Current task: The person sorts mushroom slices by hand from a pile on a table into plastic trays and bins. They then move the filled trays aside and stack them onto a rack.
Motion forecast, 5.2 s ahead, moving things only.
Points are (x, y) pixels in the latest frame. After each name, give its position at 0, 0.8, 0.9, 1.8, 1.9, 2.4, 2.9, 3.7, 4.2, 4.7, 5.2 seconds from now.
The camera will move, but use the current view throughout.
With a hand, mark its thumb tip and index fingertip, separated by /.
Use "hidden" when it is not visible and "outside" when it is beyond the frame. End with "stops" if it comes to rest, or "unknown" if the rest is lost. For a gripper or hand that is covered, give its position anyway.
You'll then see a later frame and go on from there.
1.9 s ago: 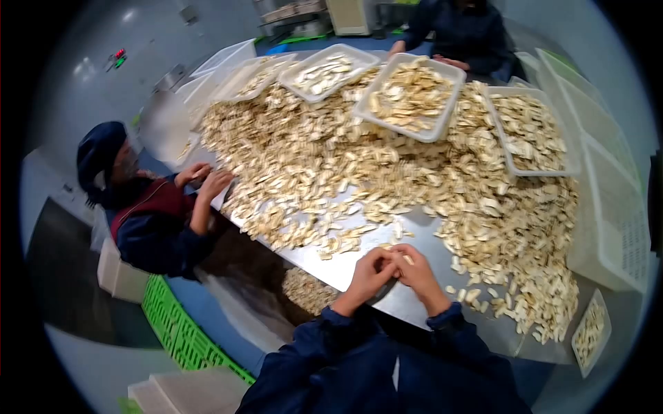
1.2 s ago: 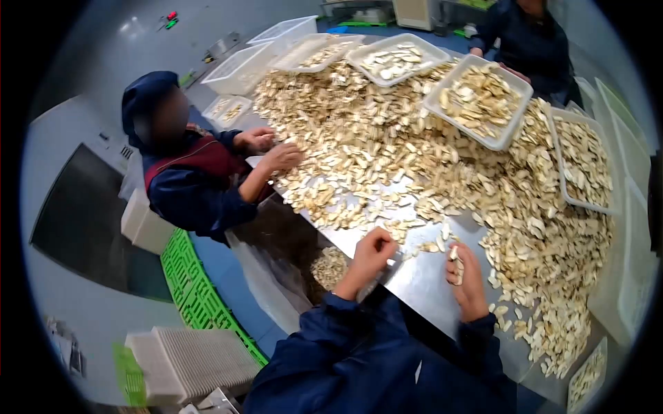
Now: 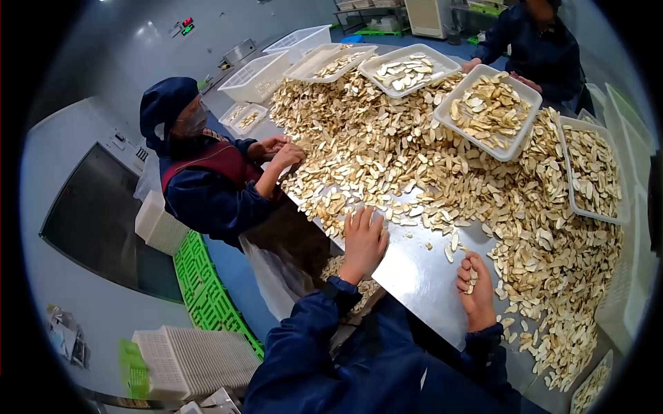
large pale mushroom slice: hidden hidden hidden hidden hidden hidden (444, 227) (453, 243) (456, 254) (458, 261) (454, 263)
left hand: (386, 232)/(381, 218) (320, 224)/(317, 222) (322, 223)/(319, 222) (442, 203)/(443, 191) (445, 219)/(447, 211) (468, 172)/(464, 155) (452, 232)/(450, 226) (442, 245)/(447, 235) (440, 251)/(448, 254) (446, 263)/(450, 266) (445, 265)/(445, 269)
right hand: (472, 259)/(469, 256) (473, 259)/(469, 256) (472, 259)/(468, 256) (468, 261)/(465, 257) (469, 260)/(464, 257) (468, 260)/(463, 257) (467, 260)/(463, 256) (469, 258)/(465, 255) (470, 256)/(465, 259) (457, 260)/(454, 265) (448, 267)/(448, 266)

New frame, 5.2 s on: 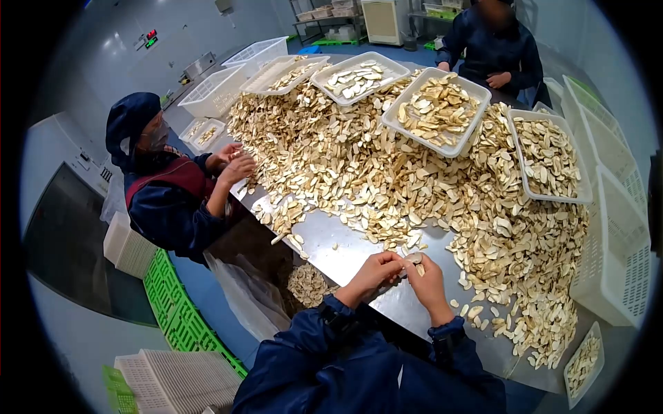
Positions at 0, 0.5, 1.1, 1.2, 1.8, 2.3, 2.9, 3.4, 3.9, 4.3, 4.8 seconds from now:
large pale mushroom slice: (411, 259) (410, 259) (409, 260) (409, 260) (403, 259) (370, 168) hidden hidden hidden hidden hidden
oval mushroom slice: hidden hidden hidden hidden hidden hidden hidden hidden hidden (378, 147) (387, 172)
left hand: (403, 262)/(404, 266) (401, 263)/(403, 266) (401, 264)/(401, 268) (400, 265)/(400, 268) (396, 262)/(396, 268) (374, 167)/(375, 162) (365, 121)/(362, 111) (366, 124)/(365, 122) (351, 122)/(351, 124) (384, 153)/(374, 149) (384, 174)/(384, 174)

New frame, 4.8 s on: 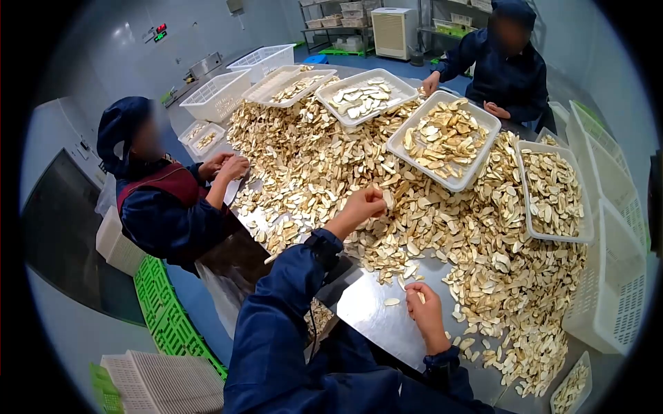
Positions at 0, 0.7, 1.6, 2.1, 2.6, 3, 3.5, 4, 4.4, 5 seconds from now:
handful of mushroom slices: (421, 297) (422, 306) (418, 309) (417, 310) (417, 310) (420, 309) (408, 304) (415, 312) stops
left hand: (385, 202)/(385, 202) (351, 222)/(351, 219) (341, 243)/(345, 238) (346, 258)/(347, 257) (357, 281)/(355, 277) (394, 306)/(393, 300) (394, 296)/(392, 295) (335, 263)/(333, 258) (354, 257)/(355, 249) (368, 260)/(366, 252)
right hand: (409, 291)/(404, 290) (421, 286)/(415, 282) (415, 289)/(411, 285) (415, 289)/(410, 286) (415, 290)/(410, 287) (419, 289)/(416, 285) (405, 295)/(400, 293) (412, 290)/(407, 293) (410, 292)/(404, 292) (407, 293)/(402, 293)

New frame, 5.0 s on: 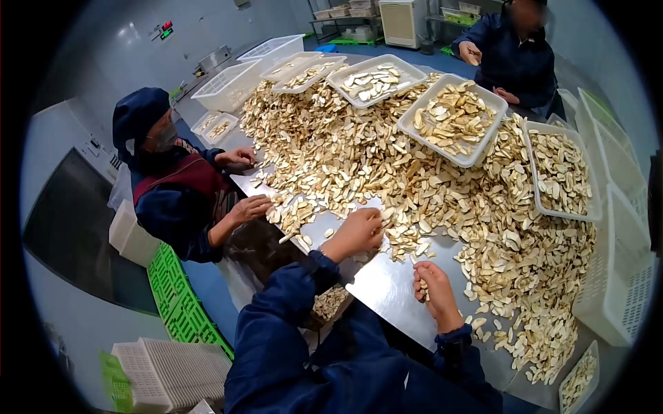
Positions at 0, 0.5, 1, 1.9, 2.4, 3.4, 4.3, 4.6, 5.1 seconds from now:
left hand: (381, 236)/(378, 229) (377, 228)/(375, 220) (374, 232)/(372, 222) (381, 230)/(382, 225) (352, 214)/(358, 215) (356, 236)/(354, 230) (354, 236)/(352, 230) (357, 237)/(356, 228) (385, 275)/(384, 272)

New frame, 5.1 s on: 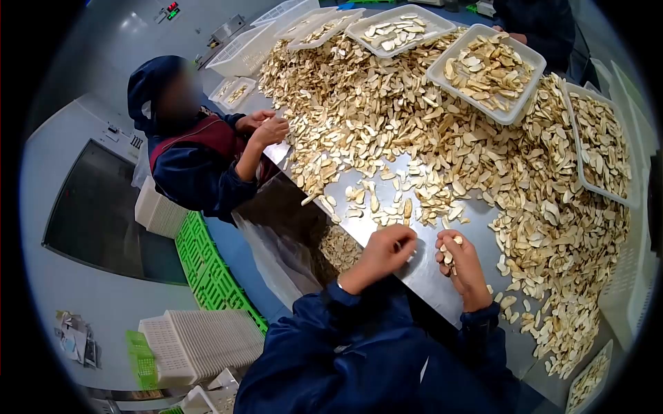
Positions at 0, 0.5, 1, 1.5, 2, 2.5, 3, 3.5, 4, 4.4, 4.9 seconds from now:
handful of mushroom slices: (449, 253) (449, 255) (450, 254) (450, 255) (450, 255) (449, 253) (447, 255) (461, 248) stops
cluster of mushroom slices: hidden hidden hidden hidden hidden hidden (429, 199) (448, 195) (406, 207) (420, 212) (420, 212)
left hand: (414, 242)/(414, 238) (353, 217)/(352, 206) (388, 231)/(383, 225) (385, 210)/(385, 203) (405, 217)/(403, 207) (403, 186)/(401, 177) (349, 218)/(342, 210) (442, 213)/(443, 201) (385, 178)/(384, 174) (386, 187)/(380, 178) (370, 188)/(369, 180)
right hand: (446, 237)/(439, 236) (445, 236)/(439, 235) (446, 237)/(440, 235) (446, 237)/(440, 236) (447, 237)/(440, 236) (445, 238)/(439, 237) (443, 240)/(438, 239) (460, 232)/(454, 231) (457, 233)/(452, 232) stops

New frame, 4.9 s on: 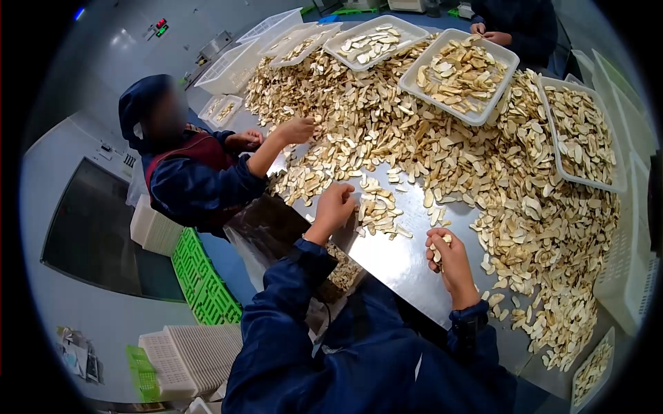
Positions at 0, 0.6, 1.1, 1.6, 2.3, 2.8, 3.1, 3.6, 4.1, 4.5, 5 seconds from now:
small mushroom slice: hidden hidden (388, 197) (405, 206) hidden hidden hidden hidden hidden hidden hidden
cluster of mushroom slices: (378, 210) (378, 210) (378, 210) (378, 210) (378, 210) (378, 210) (393, 213) (393, 212) (378, 217) stops
left hand: (352, 197)/(351, 190) (361, 194)/(360, 190) (385, 194)/(384, 192) (396, 204)/(396, 204) (371, 239)/(370, 234) (379, 222)/(381, 216) (399, 215)/(403, 210) (394, 225)/(397, 214) (425, 242)/(424, 235) (349, 202)/(347, 195) (347, 202)/(345, 198)

